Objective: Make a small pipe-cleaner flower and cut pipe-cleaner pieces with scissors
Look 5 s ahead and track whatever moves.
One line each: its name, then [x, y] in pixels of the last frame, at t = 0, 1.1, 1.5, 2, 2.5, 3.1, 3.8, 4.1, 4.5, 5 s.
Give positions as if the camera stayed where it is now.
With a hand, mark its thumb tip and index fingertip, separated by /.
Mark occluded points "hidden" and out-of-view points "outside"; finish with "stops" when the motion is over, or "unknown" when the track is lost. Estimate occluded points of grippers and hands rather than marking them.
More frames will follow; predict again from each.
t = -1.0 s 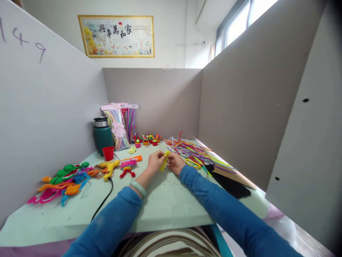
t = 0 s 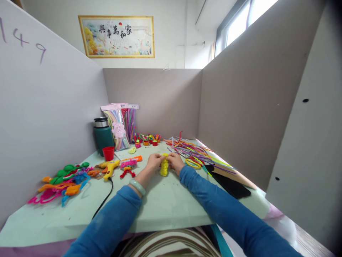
yellow woven pipe-cleaner piece: [165, 166] [167, 159] [166, 158] [164, 156] [166, 157] [167, 157] [165, 157] [165, 157] [163, 160] [164, 163]
right hand: [166, 159]/[168, 158] [168, 151]/[171, 155] [166, 155]/[169, 157] [164, 156]/[168, 158] [166, 155]/[168, 157] [167, 157]/[168, 155] [165, 157]/[166, 157] [165, 155]/[167, 157] [163, 157]/[166, 160] [168, 155]/[167, 156]

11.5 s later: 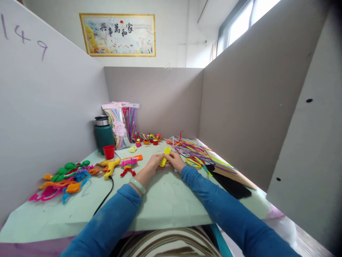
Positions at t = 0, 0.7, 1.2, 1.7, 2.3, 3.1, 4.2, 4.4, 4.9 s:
orange woven pipe-cleaner piece: [136, 158] [136, 158] [136, 158] [136, 158] [132, 159] hidden [162, 164] [162, 165] [168, 155]
left hand: [166, 154]/[168, 157] [170, 157]/[168, 161] [170, 158]/[168, 162] [167, 155]/[165, 160] [149, 163]/[149, 160] [153, 160]/[149, 158] [166, 153]/[167, 154] [168, 154]/[168, 154] [165, 159]/[167, 155]
right hand: [164, 155]/[167, 158] [166, 157]/[168, 159] [167, 154]/[170, 158] [166, 154]/[169, 157] [166, 155]/[169, 158] [167, 155]/[169, 158] [165, 155]/[169, 161] [166, 154]/[167, 160] [167, 155]/[169, 152]

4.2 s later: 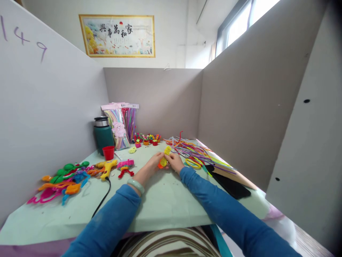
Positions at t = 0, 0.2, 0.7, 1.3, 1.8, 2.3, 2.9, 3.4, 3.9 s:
yellow woven pipe-cleaner piece: [165, 156] [166, 156] [168, 153] [167, 157] [165, 158] [166, 155] [166, 153] [162, 160] [162, 164]
orange woven pipe-cleaner piece: [161, 165] [162, 165] [167, 155] [162, 164] [159, 168] [164, 158] [162, 163] [169, 161] [172, 176]
left hand: [166, 153]/[167, 154] [168, 155]/[168, 154] [165, 159]/[167, 155] [165, 153]/[170, 158] [169, 161]/[167, 160] [168, 162]/[166, 154] [165, 155]/[170, 157] [164, 156]/[167, 156] [168, 158]/[166, 158]
right hand: [165, 155]/[169, 161] [165, 154]/[167, 161] [167, 156]/[169, 152] [169, 151]/[171, 154] [167, 155]/[168, 154] [167, 153]/[171, 155] [167, 153]/[170, 153] [170, 151]/[171, 154] [167, 154]/[168, 156]

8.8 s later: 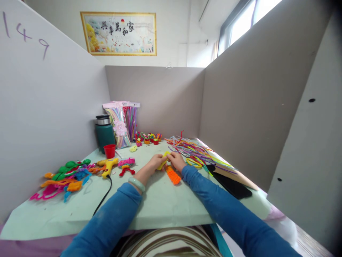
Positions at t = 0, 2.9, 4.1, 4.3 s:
yellow woven pipe-cleaner piece: [163, 161] [168, 155] stops

